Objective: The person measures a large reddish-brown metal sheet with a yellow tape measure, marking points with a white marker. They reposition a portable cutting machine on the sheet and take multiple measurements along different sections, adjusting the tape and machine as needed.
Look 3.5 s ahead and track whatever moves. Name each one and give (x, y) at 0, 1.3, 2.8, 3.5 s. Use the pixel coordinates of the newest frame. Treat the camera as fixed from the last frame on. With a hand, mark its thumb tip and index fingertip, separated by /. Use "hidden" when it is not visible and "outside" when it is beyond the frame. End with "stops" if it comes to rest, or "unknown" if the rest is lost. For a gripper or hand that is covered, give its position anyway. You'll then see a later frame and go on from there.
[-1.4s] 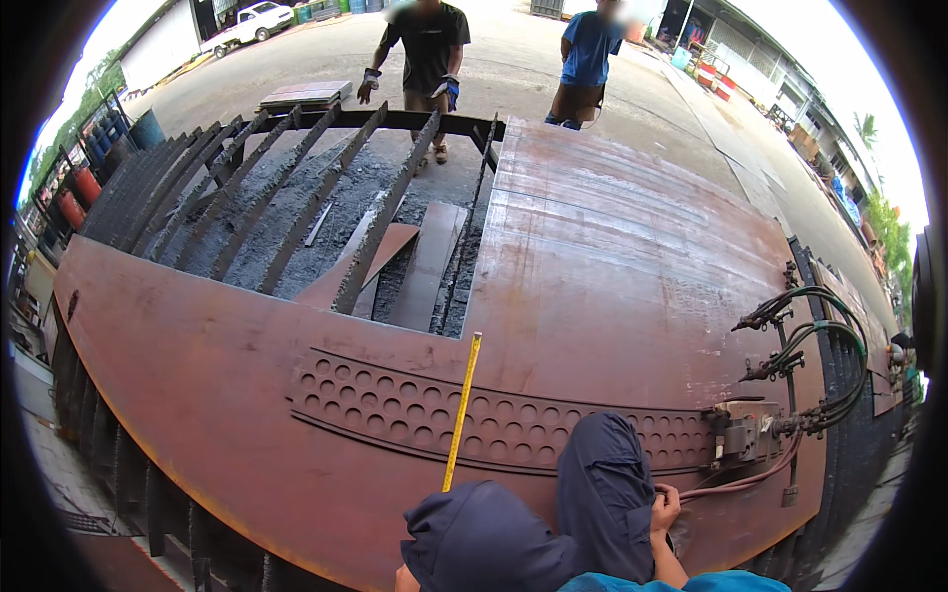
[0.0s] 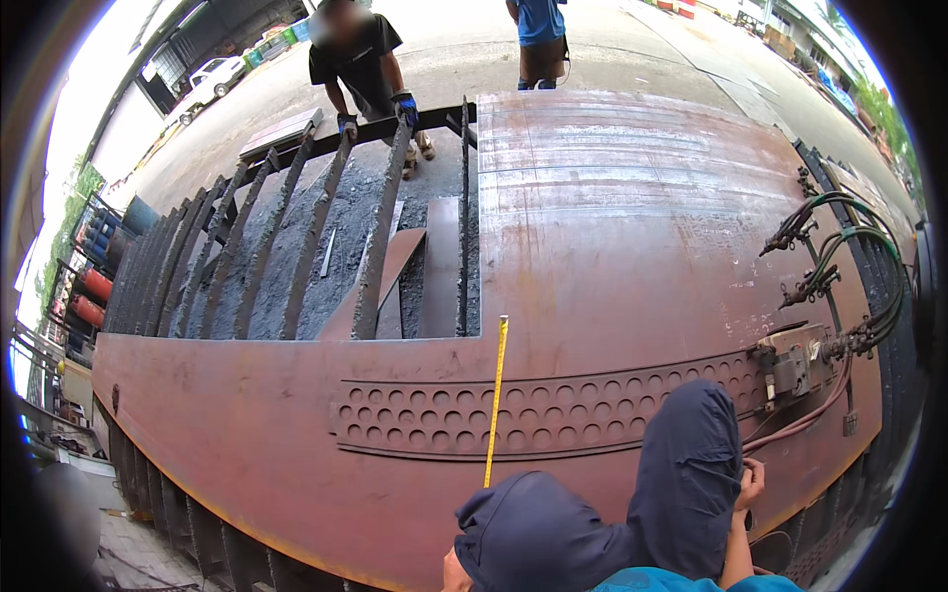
yellow tape measure: (495, 411) (448, 441) (496, 481) (503, 468)
left hand: (473, 551)/(469, 537) (458, 439)/(449, 429) (503, 476)/(493, 468) (496, 467)/(493, 464)
right hand: (747, 470)/(744, 462) (801, 383)/(798, 375) (489, 420)/(482, 427) (565, 506)/(549, 509)

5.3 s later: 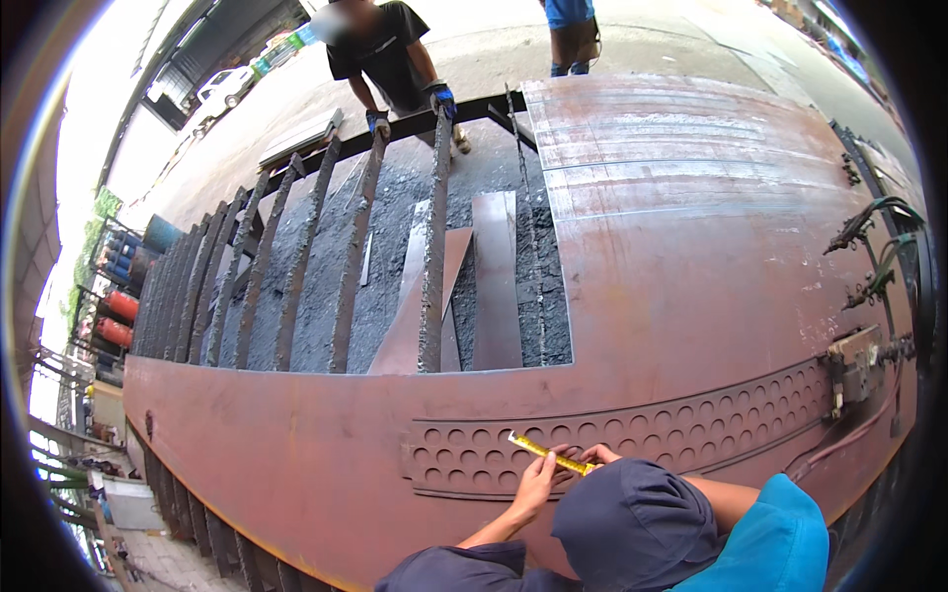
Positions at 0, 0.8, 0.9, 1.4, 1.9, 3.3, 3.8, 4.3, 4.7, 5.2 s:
yellow tape measure: (576, 466) (514, 494) (467, 499) (257, 474) (331, 347) (406, 346) (406, 347) (438, 342) (436, 346) (422, 358)
portable torch cutting machine: (855, 366) (855, 366) (855, 366) (857, 358) (839, 368) (654, 447) (595, 468) (666, 470) (667, 468) (650, 484)
left hand: (554, 456)/(566, 446) (517, 471)/(529, 471) (471, 476)/(482, 477) (267, 458)/(275, 472) (348, 337)/(344, 351) (413, 348)/(404, 357) (421, 349)/(411, 360) (449, 346)/(438, 356) (451, 353)/(439, 361) (434, 359)/(425, 367)
right hand: (584, 472)/(581, 464) (762, 434)/(770, 419) (813, 408)/(826, 392) (831, 387)/(859, 361) (815, 399)/(844, 375) (605, 480)/(642, 428) (534, 503)/(562, 443) (563, 509)/(591, 443) (567, 510)/(590, 444) (505, 494)/(512, 478)

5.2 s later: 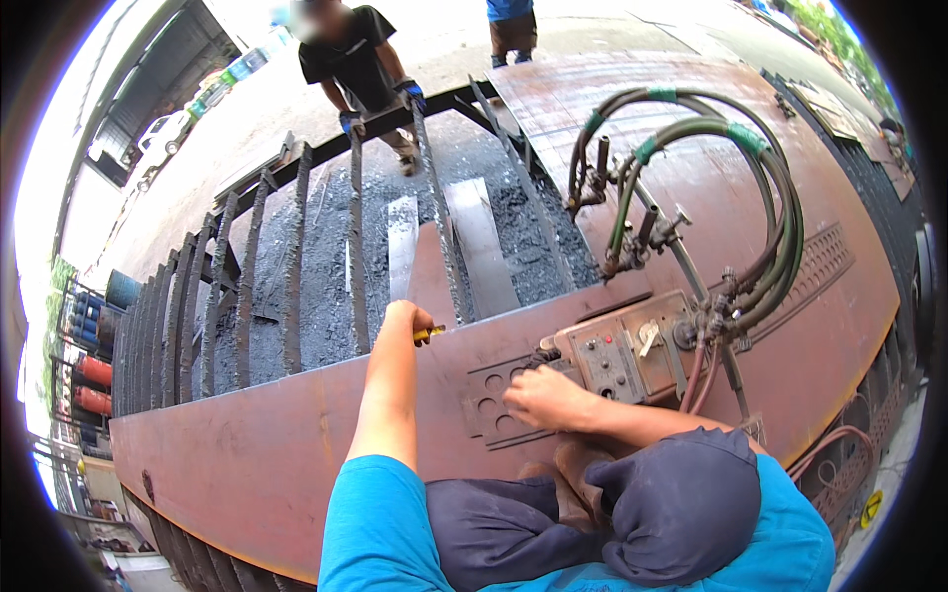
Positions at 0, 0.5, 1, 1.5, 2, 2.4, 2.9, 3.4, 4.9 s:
yellow tape measure: (424, 336) (418, 339) (409, 344) (404, 344) (396, 348) (386, 349) (389, 347) (386, 348) (340, 363)
portable torch cutting machine: (619, 355) (623, 358) (620, 357) (618, 359) (614, 359) (593, 365) (593, 365) (608, 359) (606, 361)
left hand: (433, 334)/(428, 344) (426, 339)/(421, 350) (417, 344)/(413, 355) (411, 344)/(407, 354) (405, 348)/(400, 358) (396, 349)/(391, 358) (401, 347)/(395, 356) (400, 348)/(393, 356) (351, 367)/(342, 371)
right hand: (518, 412)/(520, 398) (532, 415)/(534, 409) (531, 424)/(538, 407) (530, 422)/(541, 404) (530, 419)/(544, 402) (517, 303)/(525, 284) (510, 425)/(516, 405) (532, 422)/(544, 405) (553, 373)/(576, 370)

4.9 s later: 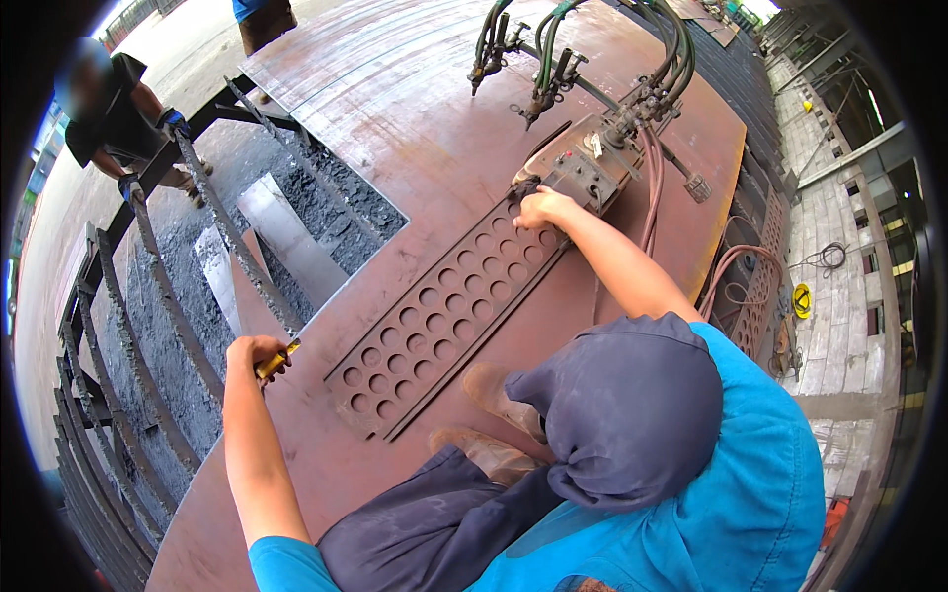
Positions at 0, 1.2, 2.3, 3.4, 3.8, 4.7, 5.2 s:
yellow tape measure: (271, 364) (315, 462) (258, 400) (412, 321) (479, 313) (449, 265) (452, 264)
portable torch cutting machine: (582, 167) (582, 165) (570, 171) (610, 138) stops
left hand: (286, 361)/(279, 372) (330, 444)/(334, 456) (284, 391)/(284, 402) (412, 292)/(421, 300) (445, 288)/(455, 289) (404, 319)/(399, 309) (404, 323)/(400, 314)
right hand: (515, 226)/(528, 219) (558, 136)/(561, 115) (539, 216)/(546, 175) (511, 208)/(520, 188) (477, 318)/(475, 291) (442, 265)/(448, 263) (442, 264)/(450, 260)

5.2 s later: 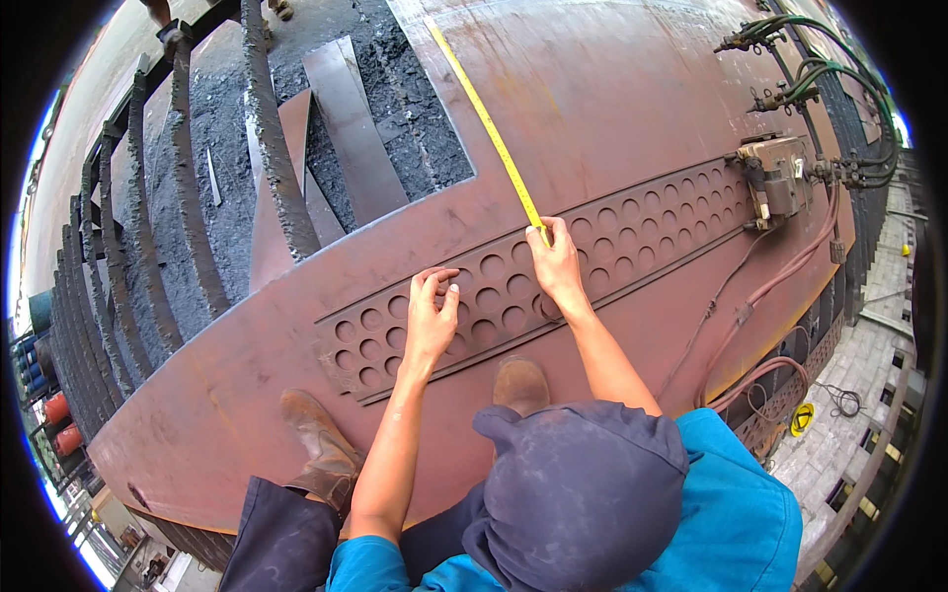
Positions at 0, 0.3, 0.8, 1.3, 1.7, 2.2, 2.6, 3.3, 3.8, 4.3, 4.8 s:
yellow tape measure: (544, 235) (577, 350) (578, 381) (577, 382) (577, 386) (580, 388) (580, 388) (580, 393) (584, 396) (583, 389) (581, 389)
left hand: (455, 291)/(455, 276) (473, 334)/(471, 310) (467, 378)/(458, 350) (461, 375)/(455, 355) (457, 380)/(452, 361) stops
right hand: (531, 233)/(542, 227) (565, 347)/(576, 332) (565, 383)/(578, 366) (565, 385)/(579, 367) (566, 388)/(579, 371) stops

